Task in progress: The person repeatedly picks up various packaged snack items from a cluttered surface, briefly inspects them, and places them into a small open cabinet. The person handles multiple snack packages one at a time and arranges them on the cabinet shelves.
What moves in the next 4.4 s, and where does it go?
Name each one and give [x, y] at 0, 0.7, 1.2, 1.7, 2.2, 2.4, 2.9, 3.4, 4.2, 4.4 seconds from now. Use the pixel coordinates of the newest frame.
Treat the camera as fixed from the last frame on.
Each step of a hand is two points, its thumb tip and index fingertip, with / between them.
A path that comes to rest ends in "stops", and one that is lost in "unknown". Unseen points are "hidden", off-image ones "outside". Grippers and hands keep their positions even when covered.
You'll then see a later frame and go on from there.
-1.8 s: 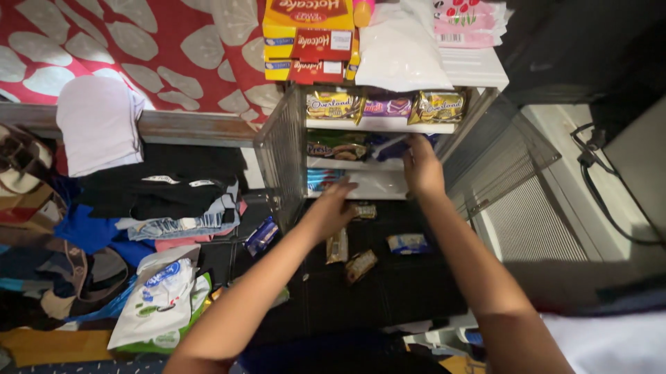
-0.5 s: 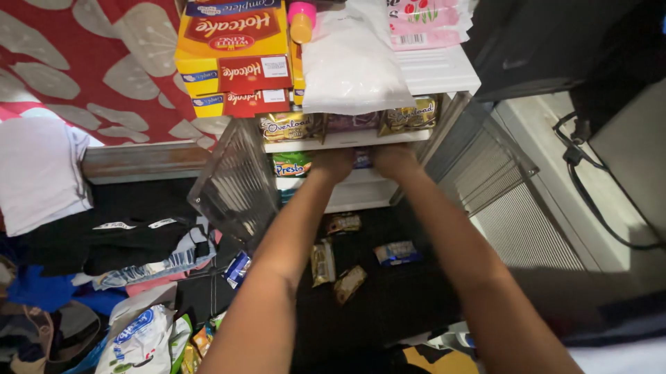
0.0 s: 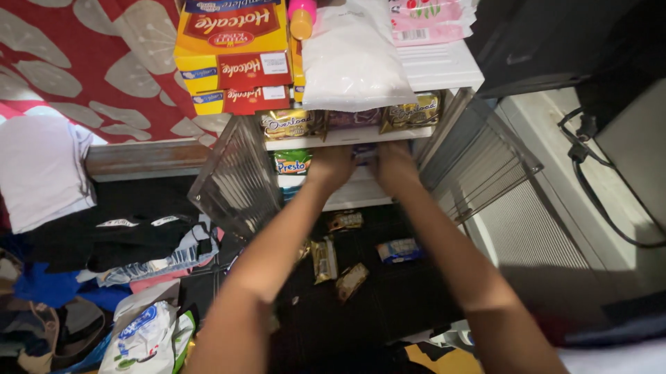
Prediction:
blue Cream-O cookie pack: [364, 154] [366, 169] stops
green Fudgee Barr pack: [250, 346] [250, 346] [250, 346] [250, 346] [250, 346] [245, 352] [257, 344] [273, 333] [268, 323] [270, 324]
brown snack pack: [351, 282] [341, 295] [331, 310] [331, 310] [331, 310] [331, 310] [331, 320] [335, 314] [334, 299] [334, 299]
left hand: [358, 161]/[348, 141] [245, 356]/[239, 331] [239, 373]/[223, 344] [244, 352]/[233, 321] [239, 367]/[229, 337] [241, 368]/[233, 341] [258, 360]/[247, 331] [269, 351]/[263, 332] [253, 338]/[240, 329] [258, 339]/[247, 328]
right hand: [369, 161]/[380, 141] [347, 321]/[341, 290] [360, 312]/[364, 284] [365, 326]/[370, 296] [361, 329]/[365, 303] [347, 321]/[346, 289] [342, 332]/[346, 293] [346, 328]/[360, 289] [345, 310]/[357, 278] [324, 294]/[335, 263]

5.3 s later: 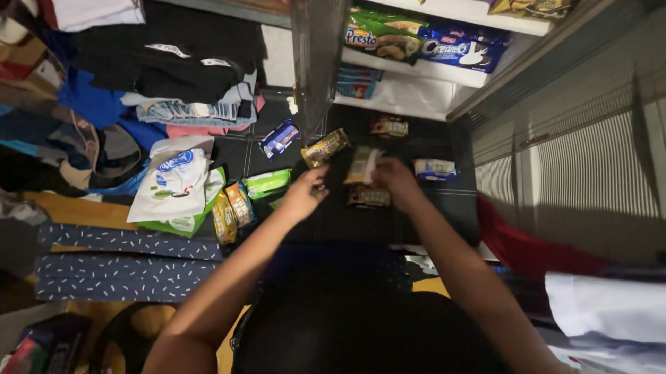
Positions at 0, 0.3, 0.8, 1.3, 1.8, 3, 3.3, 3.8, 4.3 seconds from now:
gold and white snack pack: [362, 165] [341, 188] [369, 185] [415, 118] hidden hidden hidden hidden hidden
yellow snack pack: [224, 218] [224, 218] [224, 218] [224, 218] [224, 218] [224, 218] [224, 218] [221, 194] [223, 185]
orange and teal snack pack: [240, 204] [240, 204] [240, 204] [240, 204] [240, 204] [240, 204] [240, 204] [239, 195] [239, 187]
left hand: [330, 192]/[328, 170] [340, 198]/[342, 180] [349, 171]/[355, 169] [386, 138]/[383, 118] [436, 23]/[437, 8] [442, 38]/[446, 8] [353, 158]/[354, 142] [242, 210]/[224, 194] [251, 201]/[221, 182]
right hand: [376, 173]/[380, 161] [362, 189]/[360, 180] [377, 191]/[377, 173] [421, 141]/[428, 123] [469, 21]/[475, 7] [454, 35]/[461, 26] [409, 167]/[412, 153] [386, 197]/[400, 182] [390, 207]/[402, 183]

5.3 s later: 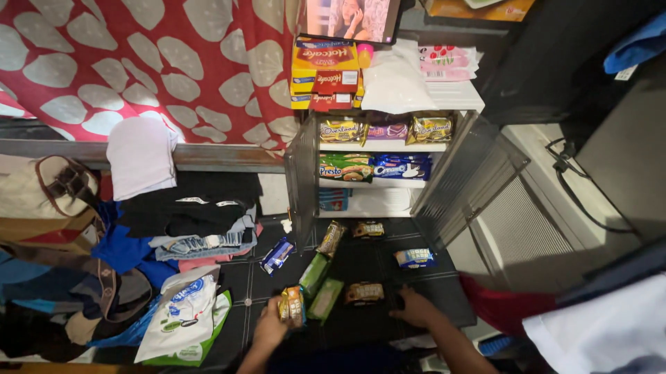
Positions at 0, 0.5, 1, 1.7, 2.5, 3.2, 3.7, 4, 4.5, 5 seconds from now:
gold Overload snack pack: [331, 239] [331, 239] [331, 239] [332, 227] [336, 267] stops
green Fudgee Barr pack: [313, 273] [313, 273] [313, 273] [313, 273] [313, 273] [313, 273] [313, 273] [313, 273] [312, 268] [299, 267]
yellow snack pack: [283, 308] [267, 309] [256, 311] stops
orange and teal snack pack: [295, 306] [294, 314] [294, 314] hidden hidden [278, 307] [286, 310] [280, 305] [283, 309] [286, 314]
brown snack pack: [367, 230] [367, 230] [367, 230] [368, 250] [370, 278] stops
left hand: [292, 321]/[280, 297] [271, 313]/[255, 295] [301, 297]/[294, 281] [331, 257]/[334, 241] [321, 288]/[326, 279] [286, 333]/[282, 314] [286, 331]/[285, 313] [303, 335]/[295, 313] [300, 290]/[300, 275] [303, 282]/[292, 270]
right hand: [391, 315]/[399, 290] [393, 329]/[404, 305] [374, 284]/[378, 271] [351, 246]/[350, 226] [374, 290]/[378, 284] [400, 319]/[411, 319] [399, 318]/[410, 319] [398, 319]/[409, 321] [400, 315]/[409, 316] [401, 313]/[412, 321]

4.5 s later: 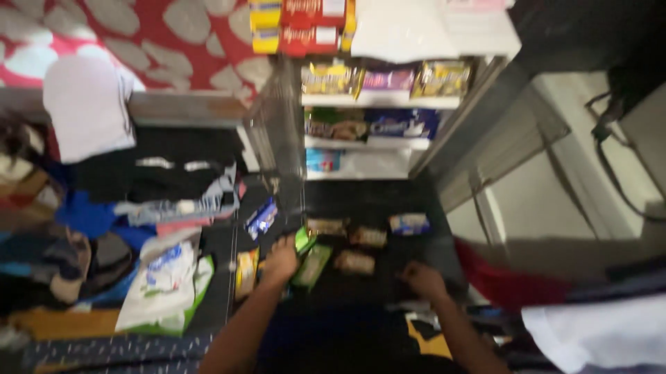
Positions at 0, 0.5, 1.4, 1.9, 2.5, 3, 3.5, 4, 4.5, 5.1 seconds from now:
green Fudgee Barr pack: [303, 241] [290, 250] [339, 305] [345, 313] [333, 298] [327, 301] [328, 299] [323, 301] [324, 298] [331, 286]
orange and teal snack pack: [271, 294] [274, 310] stops
left hand: [293, 252]/[292, 235] [295, 249]/[283, 234] [333, 283]/[337, 278] [316, 287]/[332, 283] [294, 275]/[303, 276] [287, 270]/[301, 272] [285, 269]/[294, 268] stops
right hand: [397, 273]/[406, 273] [399, 272]/[409, 279] [364, 265]/[357, 266] [379, 267]/[359, 271] [378, 261]/[364, 263] [362, 276]/[361, 273] [363, 284]/[361, 279] [364, 281]/[357, 277] [362, 277]/[356, 275] [372, 262]/[365, 258]

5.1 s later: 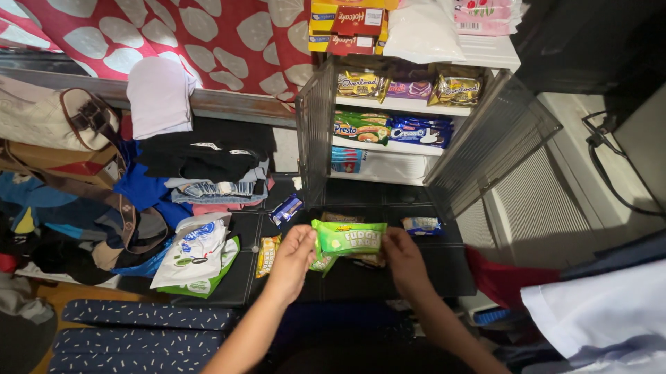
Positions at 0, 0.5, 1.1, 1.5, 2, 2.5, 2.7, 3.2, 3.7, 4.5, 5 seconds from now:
green Fudgee Barr pack: [349, 238] [355, 241] [348, 244] [347, 244] [355, 245] [355, 244] [358, 244] [357, 249] [352, 250] [360, 239] [417, 260]
left hand: [310, 232]/[315, 234] [323, 245]/[321, 233] [333, 252]/[328, 232] [329, 251]/[325, 232] [343, 261]/[341, 245] [346, 263]/[344, 240] [344, 265]/[345, 240] [338, 249]/[343, 242] [333, 237]/[342, 242] [338, 248]/[345, 237] [317, 265]/[312, 252]
right hand: [384, 237]/[378, 235] [393, 239]/[395, 236] [384, 241]/[383, 238] [382, 241]/[382, 228] [366, 249]/[365, 240] [365, 260]/[366, 237] [367, 258]/[370, 234] [376, 246]/[370, 236] [387, 234]/[367, 236] [376, 243]/[372, 234] [431, 263]/[427, 263]

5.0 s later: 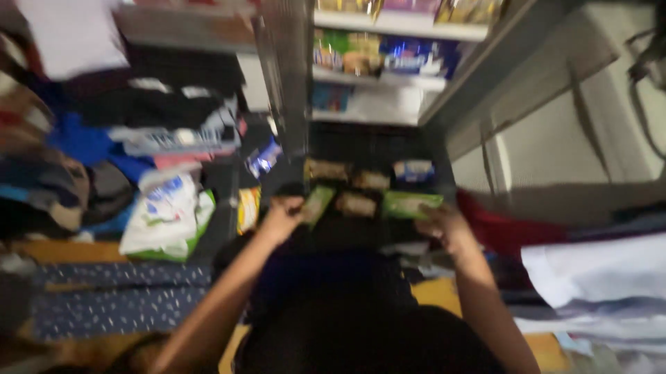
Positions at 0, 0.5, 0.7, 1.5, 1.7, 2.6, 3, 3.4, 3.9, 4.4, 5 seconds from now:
green Fudgee Barr pack: [411, 205] [422, 217] [421, 220] [440, 232] stops
green Fudgee Barr pack: [316, 205] [320, 205] [321, 210] [335, 195] [344, 195] [341, 184] [341, 182] [342, 183] [334, 182] [334, 173] [336, 162]
left hand: [306, 215]/[300, 200] [318, 220]/[302, 211] [320, 219]/[304, 210] [316, 194]/[318, 183] [316, 196]/[319, 188] [300, 188]/[309, 176] [303, 191]/[310, 174] [305, 188]/[311, 175] [298, 187]/[303, 177] [296, 178]/[301, 166] [299, 176]/[302, 155]
right hand: [426, 210]/[422, 208] [435, 216]/[437, 214] [431, 202]/[437, 199] [351, 210]/[353, 199] [364, 202]/[366, 191] [377, 192]/[372, 181] [379, 188]/[372, 183] [378, 187]/[372, 184] [371, 185]/[367, 181] [368, 176]/[366, 171] [373, 164]/[369, 162]

